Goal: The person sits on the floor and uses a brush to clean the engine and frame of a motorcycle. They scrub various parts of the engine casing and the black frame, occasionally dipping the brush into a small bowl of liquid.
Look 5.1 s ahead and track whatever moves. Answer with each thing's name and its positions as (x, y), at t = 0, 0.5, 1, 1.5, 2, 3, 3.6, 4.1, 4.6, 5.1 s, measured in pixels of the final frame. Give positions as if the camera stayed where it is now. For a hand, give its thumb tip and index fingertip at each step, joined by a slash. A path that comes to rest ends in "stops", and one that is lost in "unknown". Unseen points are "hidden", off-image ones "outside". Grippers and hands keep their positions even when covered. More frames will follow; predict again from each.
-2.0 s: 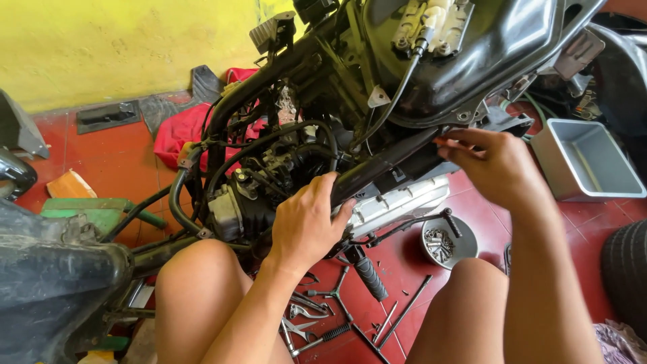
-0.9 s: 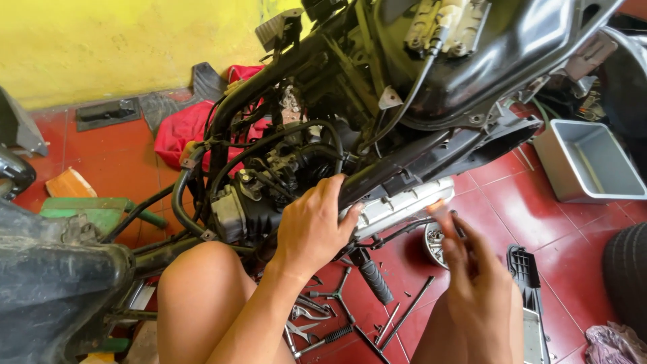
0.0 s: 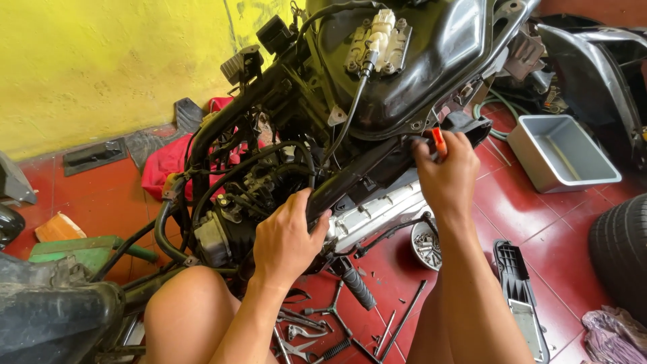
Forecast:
orange-handled paintbrush: (436, 144) (411, 156) (459, 160) (373, 249) (360, 252) (367, 265) (367, 271) (369, 274) (380, 263) (380, 265)
left hand: (327, 212)/(309, 191) (328, 215)/(310, 194) (330, 216)/(312, 193) (343, 233)/(347, 217) (338, 231)/(346, 222) (348, 240)/(351, 229) (353, 246)/(355, 235) (359, 250)/(359, 249) (356, 262)/(351, 211) (360, 270)/(365, 235)
right hand: (419, 147)/(428, 142) (395, 158)/(410, 145) (439, 153)/(458, 142) (368, 273)/(383, 241) (376, 283)/(366, 263) (381, 290)/(375, 268) (378, 291)/(372, 275) (375, 292)/(371, 274) (383, 284)/(384, 257) (383, 286)/(383, 263)

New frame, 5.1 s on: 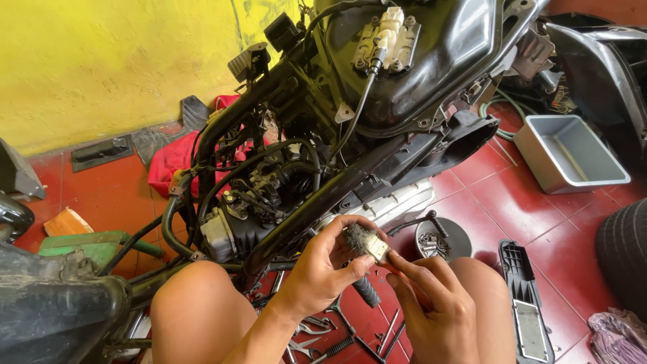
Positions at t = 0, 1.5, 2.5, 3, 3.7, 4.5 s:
orange-handled paintbrush: (389, 259) (422, 231) (558, 225) (481, 155) (474, 168) (453, 185)
left hand: (369, 264)/(374, 229) (348, 215)/(343, 188) (363, 237)/(361, 195) (343, 240)/(338, 233) (353, 234)/(356, 196) (349, 235)/(357, 195)
right hand: (391, 280)/(391, 258) (437, 251)/(418, 244) (534, 222)/(543, 209) (475, 162)/(483, 151) (480, 159)/(468, 161) (446, 187)/(447, 179)

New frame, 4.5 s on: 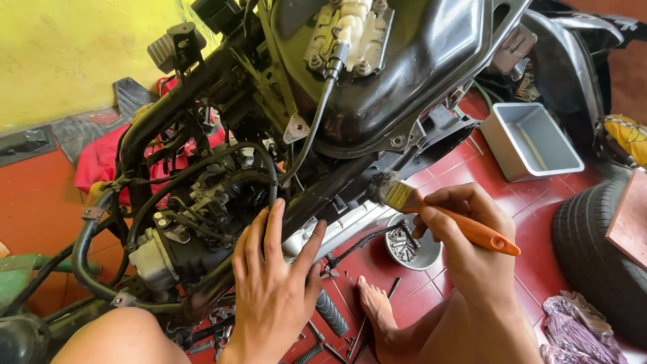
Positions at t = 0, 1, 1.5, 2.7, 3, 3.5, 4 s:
orange-handled paintbrush: (440, 214) (435, 191) (458, 219) (446, 214) (482, 188) (483, 161) (419, 234)
left hand: (313, 269)/(321, 223) (320, 272)/(320, 227) (323, 266)/(316, 235) (323, 226)/(294, 179) stops
right hand: (430, 216)/(432, 206) (431, 190)/(430, 182) (447, 218)/(449, 208) (438, 213)/(434, 207) (480, 180)/(483, 178) (476, 151)/(483, 148) (408, 241)/(399, 229)

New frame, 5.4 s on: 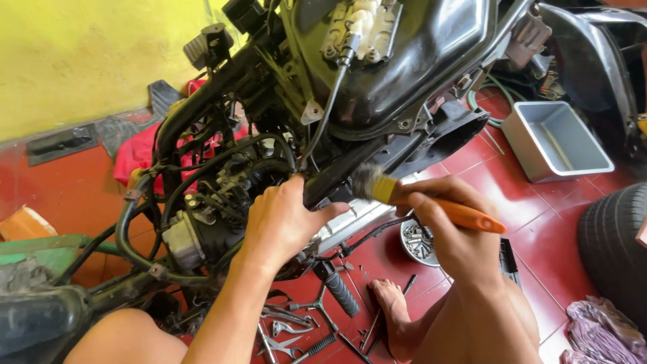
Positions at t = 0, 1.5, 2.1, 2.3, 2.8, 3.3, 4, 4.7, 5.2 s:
orange-handled paintbrush: (425, 202) (375, 207) (336, 235) (415, 196) (355, 221) (293, 275) (281, 286) (176, 261) (167, 210)
left hand: (344, 210)/(304, 209) (341, 212)/(300, 204) (282, 248)/(262, 219) (276, 257)/(256, 232) (262, 264)/(245, 244) (236, 292)/(196, 284) (228, 265)/(244, 261) (193, 279)/(183, 252) (174, 266)/(162, 243)
right hand: (417, 202)/(408, 190) (367, 213)/(357, 203) (331, 242)/(314, 230) (408, 196)/(402, 184) (346, 222)/(341, 210) (287, 288)/(278, 274) (271, 295)/(268, 289) (166, 270)/(184, 272) (156, 223)/(163, 229)

